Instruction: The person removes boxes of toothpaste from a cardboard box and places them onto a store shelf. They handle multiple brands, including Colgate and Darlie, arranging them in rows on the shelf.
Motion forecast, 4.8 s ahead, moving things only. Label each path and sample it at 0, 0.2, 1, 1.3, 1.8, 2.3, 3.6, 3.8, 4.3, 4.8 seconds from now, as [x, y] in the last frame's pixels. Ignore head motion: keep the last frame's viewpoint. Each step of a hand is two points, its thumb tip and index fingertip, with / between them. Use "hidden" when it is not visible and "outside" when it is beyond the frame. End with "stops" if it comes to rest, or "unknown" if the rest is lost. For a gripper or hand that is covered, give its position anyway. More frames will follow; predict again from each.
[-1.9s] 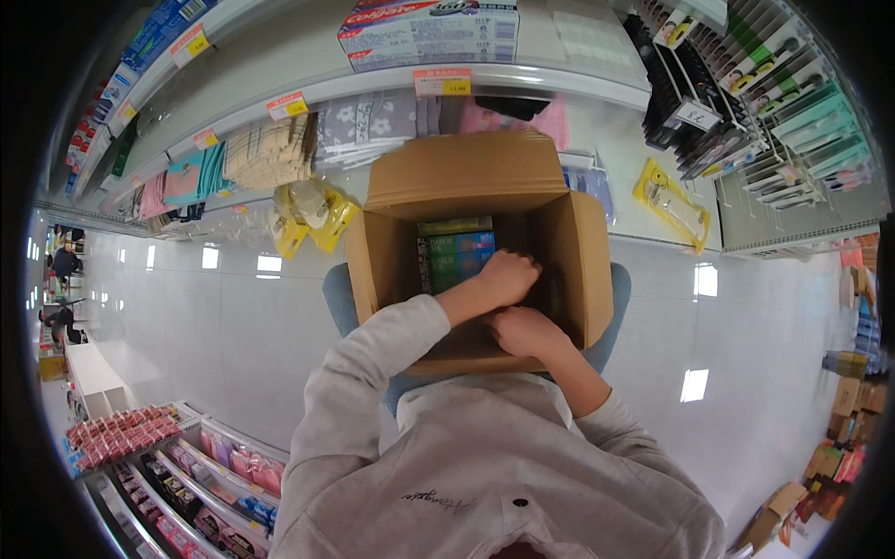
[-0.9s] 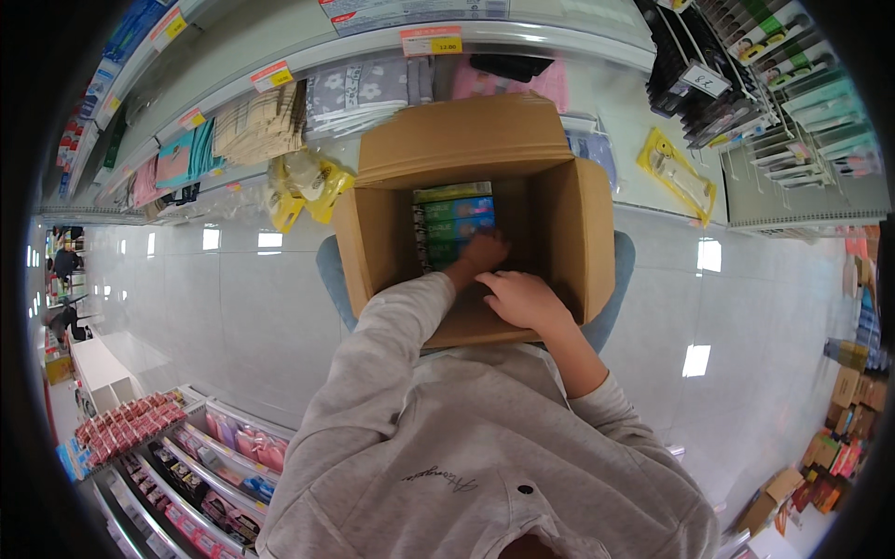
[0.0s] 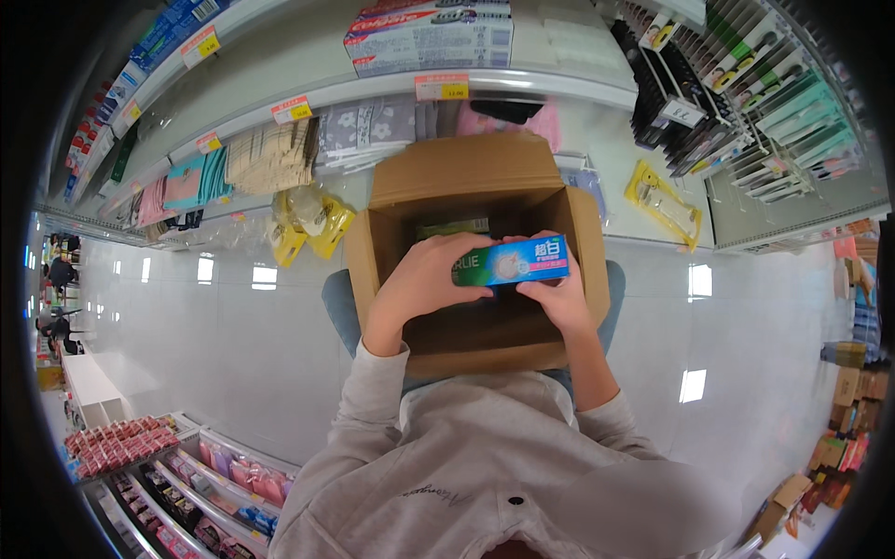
blue-green Darlie toothpaste box: [509, 261] [501, 243] outside outside outside outside hidden hidden hidden hidden
blue-green Darlie toothpaste boxes: [452, 266] [452, 266] [452, 266] [452, 266] [452, 266] [452, 266] [452, 266] [452, 266] [467, 275] [470, 284]
left hand: [480, 299]/[488, 241] [467, 265]/[486, 218] outside outside outside outside [480, 283]/[485, 270] [485, 289]/[490, 278] [469, 290]/[465, 267] [471, 292]/[472, 283]
right hand: [514, 287]/[530, 237] [527, 265]/[550, 213] outside outside outside outside [494, 324]/[488, 304] [494, 321]/[489, 300] [494, 322]/[489, 302] [498, 320]/[494, 296]

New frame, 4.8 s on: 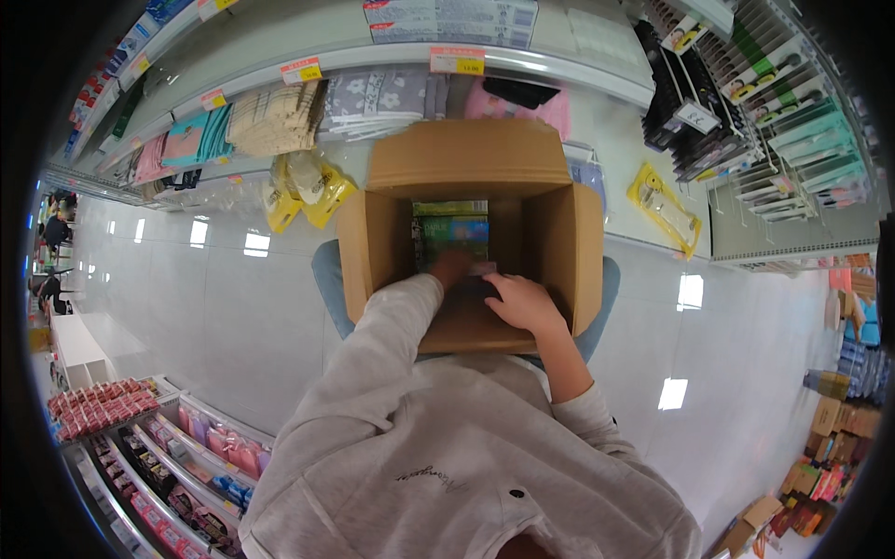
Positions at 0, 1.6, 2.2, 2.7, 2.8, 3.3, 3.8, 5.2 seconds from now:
blue-green Darlie toothpaste boxes: [463, 266] outside outside outside stops
blue-green Darlie toothpaste box: [452, 229] [452, 229] [452, 229] [452, 229] [452, 229] [452, 229] [454, 238] [529, 158]
left hand: [463, 274]/[464, 265] outside unknown

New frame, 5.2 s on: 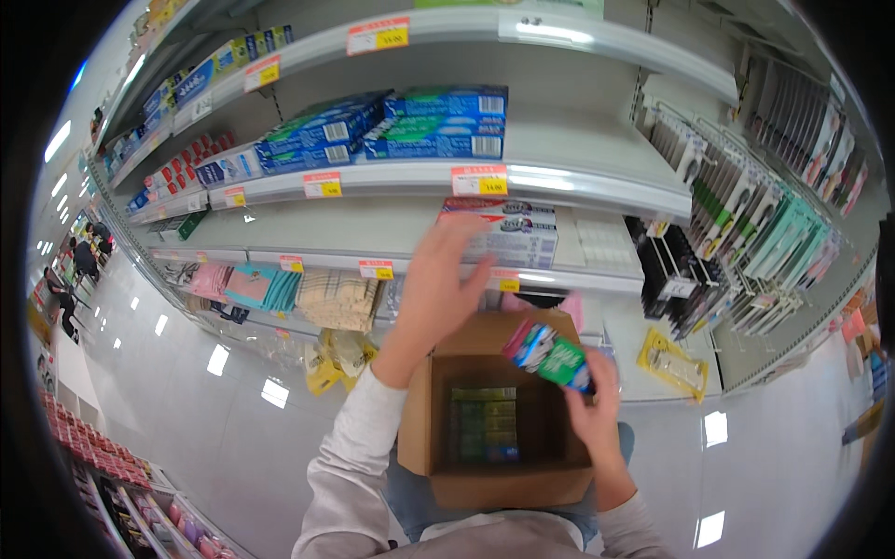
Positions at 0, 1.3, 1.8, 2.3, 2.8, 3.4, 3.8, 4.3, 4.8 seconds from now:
blue-green Darlie toothpaste box: [551, 358] [433, 116] [433, 116] [433, 116] [433, 116] [433, 116] [433, 116] [433, 116] hidden
blue-green Darlie toothpaste box: [487, 453] [487, 453] [485, 454] [484, 456] [486, 459] [489, 457] [504, 442] [480, 378] [427, 105]
left hand: [490, 262]/[486, 228] [461, 181]/[455, 140] [520, 405]/[521, 396] [481, 472]/[481, 456] [485, 462]/[479, 454] [492, 466]/[484, 459] [507, 442]/[501, 435] [469, 345]/[487, 340] [438, 184]/[417, 138]
right hand: [566, 388]/[583, 354] [465, 106]/[460, 76] [532, 412]/[528, 410] [525, 443]/[517, 432] [527, 447]/[520, 434] [523, 452]/[517, 437] [530, 442]/[526, 427] [537, 389]/[523, 368] [471, 123]/[463, 91]

